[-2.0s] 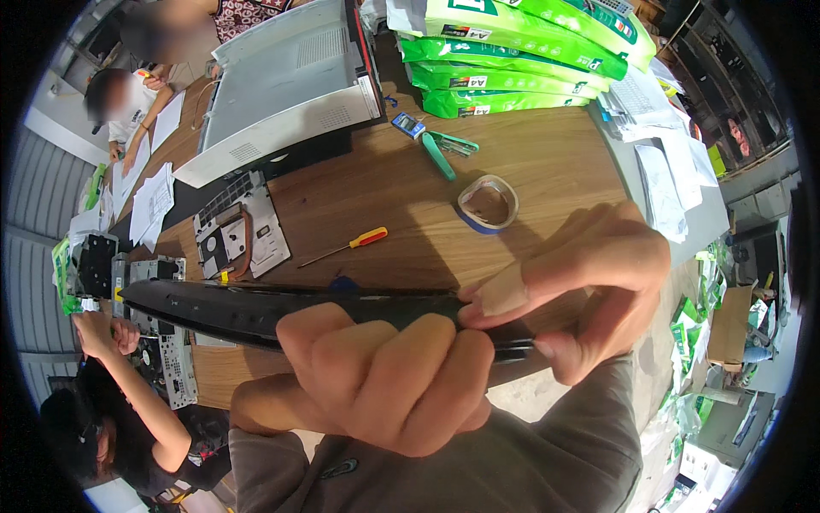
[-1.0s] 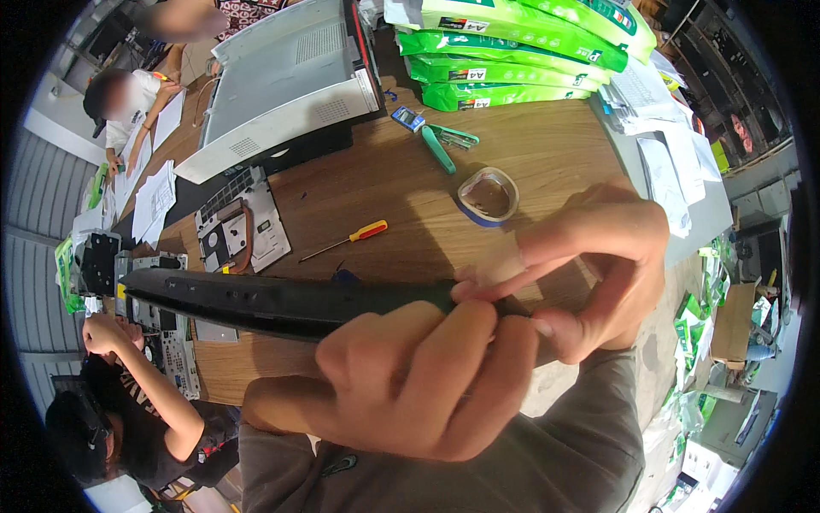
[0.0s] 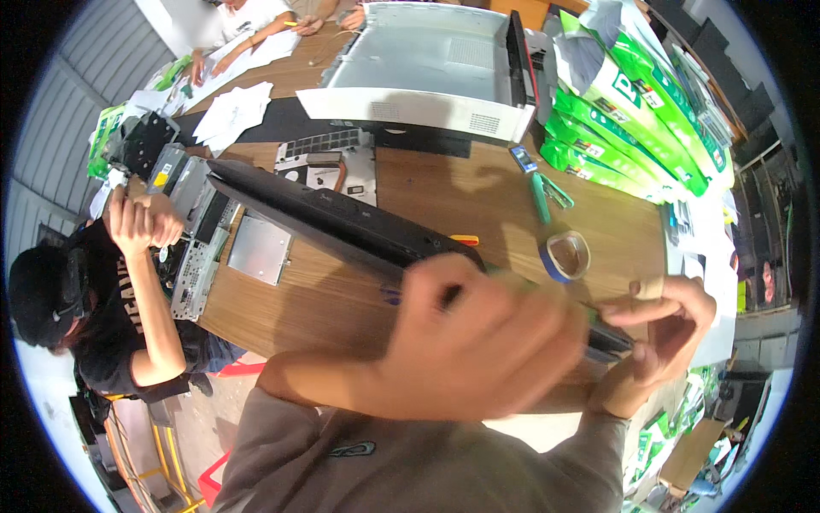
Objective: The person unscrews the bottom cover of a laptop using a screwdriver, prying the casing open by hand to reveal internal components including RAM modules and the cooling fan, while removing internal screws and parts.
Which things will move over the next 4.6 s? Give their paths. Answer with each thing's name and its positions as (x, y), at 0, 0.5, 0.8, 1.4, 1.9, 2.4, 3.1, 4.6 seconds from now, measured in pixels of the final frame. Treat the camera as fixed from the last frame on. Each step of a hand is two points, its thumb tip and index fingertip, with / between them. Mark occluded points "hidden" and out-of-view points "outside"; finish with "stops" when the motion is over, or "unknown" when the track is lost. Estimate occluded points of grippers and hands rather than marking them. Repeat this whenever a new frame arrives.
black NEC laptop: (400, 253) (435, 265) (445, 274) (467, 282) (440, 284) (467, 282) (515, 270) (594, 312)
left hand: (543, 330)/(556, 317) (382, 270)/(415, 247) (388, 263)/(420, 240) (410, 283)/(417, 249) (413, 303)/(416, 275) (533, 360)/(552, 335) (563, 355)/(595, 327) (585, 348)/(594, 318)
right hand: (639, 342)/(654, 278) (637, 345)/(646, 276) (646, 340)/(656, 270) (645, 346)/(661, 282) (635, 376)/(649, 296) (617, 374)/(662, 297) (629, 339)/(638, 280) (586, 329)/(607, 270)

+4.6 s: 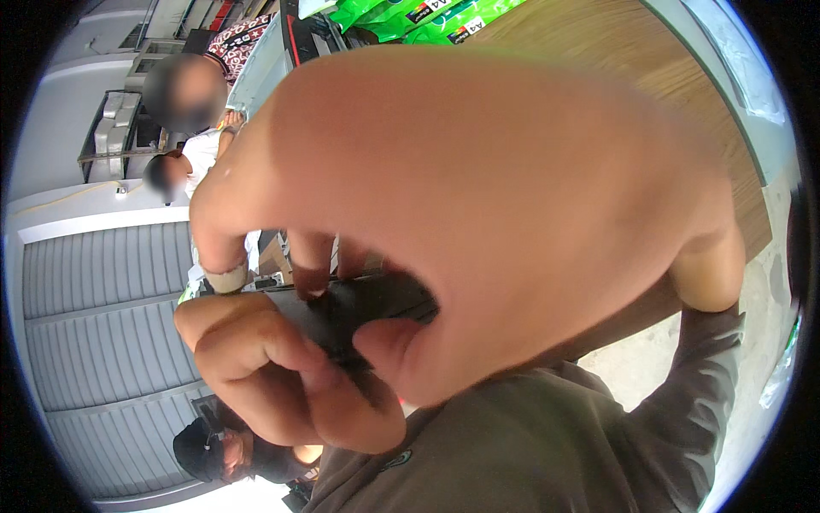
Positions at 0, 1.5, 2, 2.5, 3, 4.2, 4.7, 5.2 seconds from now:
black NEC laptop: (359, 305) (339, 315) (343, 294) (356, 301) (365, 306) (364, 317) (355, 319) (356, 318)
black slotted plastic card insert: hidden hidden (415, 275) (543, 240) (710, 174) (524, 331) (507, 338) (480, 338)
left hand: (359, 367)/(321, 334) (350, 334)/(324, 309) (345, 319)/(306, 281) (340, 307)/(308, 273) (333, 306)/(311, 285) (370, 365)/(320, 360) (365, 379)/(320, 370) (376, 361)/(338, 366)
right hand: (427, 305)/(277, 273) (438, 314)/(260, 261) (491, 246)/(345, 200) (616, 255)/(628, 203) (763, 225)/(762, 153) (574, 335)/(578, 300) (577, 344)/(578, 292) (535, 353)/(518, 296)

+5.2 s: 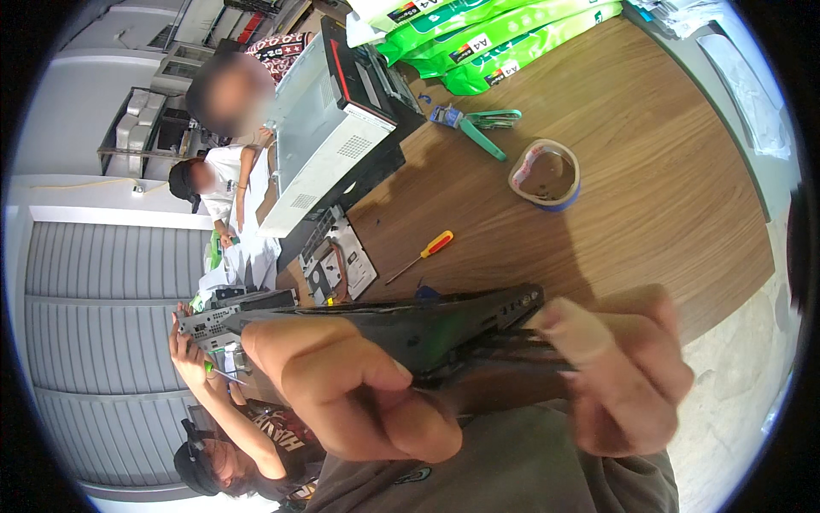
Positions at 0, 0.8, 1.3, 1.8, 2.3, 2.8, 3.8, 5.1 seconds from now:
black NEC laptop: (413, 331) (414, 328) (419, 329) (430, 319) (426, 325) (405, 357) (336, 341) (368, 356)
left hand: (427, 371)/(394, 373) (399, 365)/(379, 356) (399, 386)/(349, 372) (291, 416)/(275, 368) (292, 459)/(263, 402) (468, 438)/(340, 428) (495, 401)/(495, 391) (375, 487)/(350, 466)
right hand: (560, 366)/(556, 311) (568, 380)/(641, 318) (555, 314)/(575, 278) (556, 316)/(577, 272) (538, 327)/(562, 273) (542, 324)/(562, 274) (507, 341)/(466, 265) (466, 86)/(458, 58)

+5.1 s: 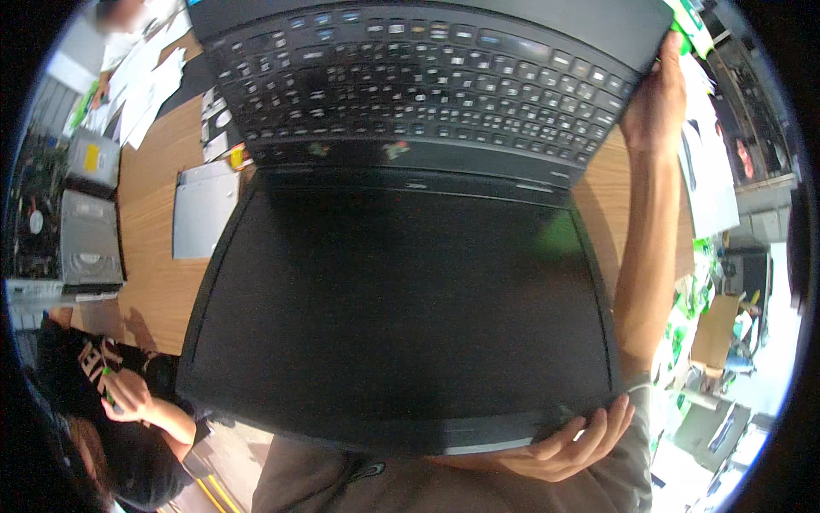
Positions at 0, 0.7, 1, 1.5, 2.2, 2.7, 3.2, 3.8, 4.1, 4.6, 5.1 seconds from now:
black NEC laptop: (410, 192) (415, 184) (430, 171) (441, 173) (431, 176) (407, 169) (404, 179) (399, 167) (399, 264) (399, 272) (364, 289)
left hand: (421, 502)/(416, 474) (582, 427)/(605, 401) (581, 421)/(603, 396) (551, 414)/(573, 391) (543, 416)/(560, 388) (490, 400)/(496, 357) (486, 390)/(500, 343) (498, 361)/(513, 322) (489, 379)/(506, 347) (396, 401)/(385, 370) (222, 426)/(187, 376)
right hand: (670, 33)/(633, 13) (677, 36)/(647, 18) (669, 33)/(642, 22) (664, 35)/(638, 24) (662, 36)/(639, 28) (674, 46)/(647, 28) (717, 101)/(691, 67) (714, 164)/(702, 120) (681, 274)/(670, 232) (666, 255)/(667, 223) (680, 299)/(700, 282)

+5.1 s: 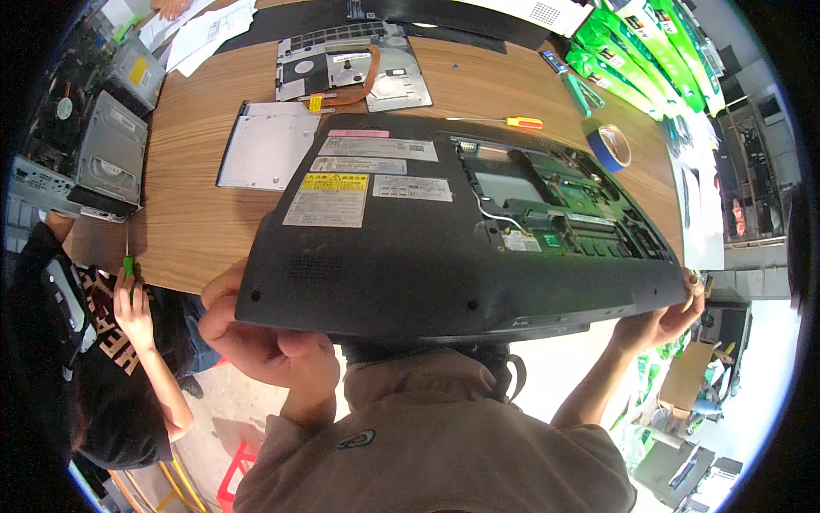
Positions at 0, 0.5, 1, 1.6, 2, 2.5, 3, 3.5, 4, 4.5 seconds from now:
black NEC laptop: (459, 224) (465, 226) (485, 225) (565, 207) (573, 186) (504, 185) (463, 208) (453, 209) (460, 216) (462, 219)
left hand: (300, 340)/(242, 291) (233, 330)/(229, 287) (221, 322)/(209, 285) (168, 271)/(161, 240) (156, 232)/(160, 199) (179, 242)/(186, 208) (213, 285)/(225, 250) (235, 303)/(250, 301) (219, 304)/(240, 312) (228, 307)/(234, 325)
right hand: (672, 287)/(687, 279) (670, 280)/(689, 273) (670, 270)/(685, 277) (681, 272)/(695, 260) (690, 243)/(702, 229) (683, 248)/(699, 230) (687, 272)/(695, 240) (673, 306)/(682, 275) (668, 313)/(668, 291) (674, 314)/(677, 287)

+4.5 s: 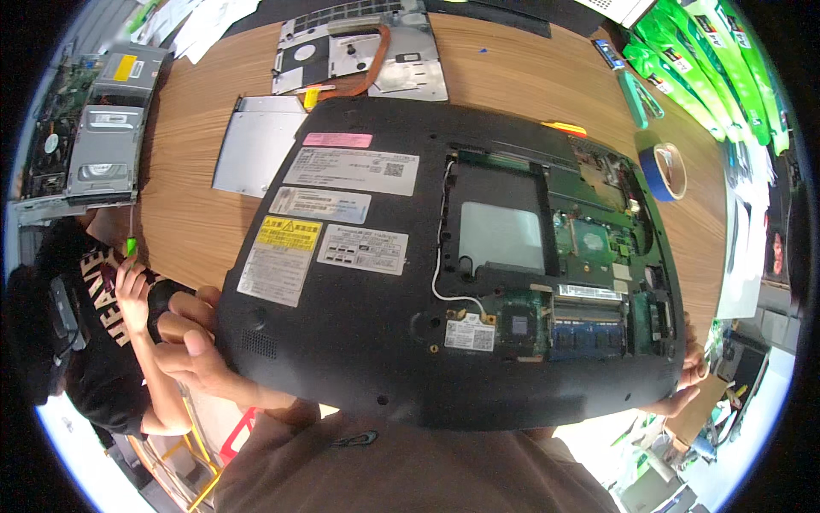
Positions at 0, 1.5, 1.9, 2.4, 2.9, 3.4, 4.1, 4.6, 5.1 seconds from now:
black NEC laptop: (451, 263) (592, 170) (597, 165) (596, 254) (622, 271) (595, 264) (511, 258) (484, 247) (469, 245)
left hand: (175, 346)/(189, 355) (657, 331)/(668, 316) (659, 344)/(675, 321) (618, 392)/(667, 346) (602, 394)/(672, 339) (597, 399)/(668, 345) (494, 424)/(552, 361) (469, 395)/(493, 354) (453, 398)/(475, 349)
right hand: (690, 392)/(702, 363) (671, 401)/(673, 370) (674, 406)/(674, 372) (679, 414)/(678, 375) (671, 429)/(676, 369) (664, 428)/(669, 372) (633, 412)/(643, 362) (561, 382)/(553, 369) (547, 391)/(544, 382)

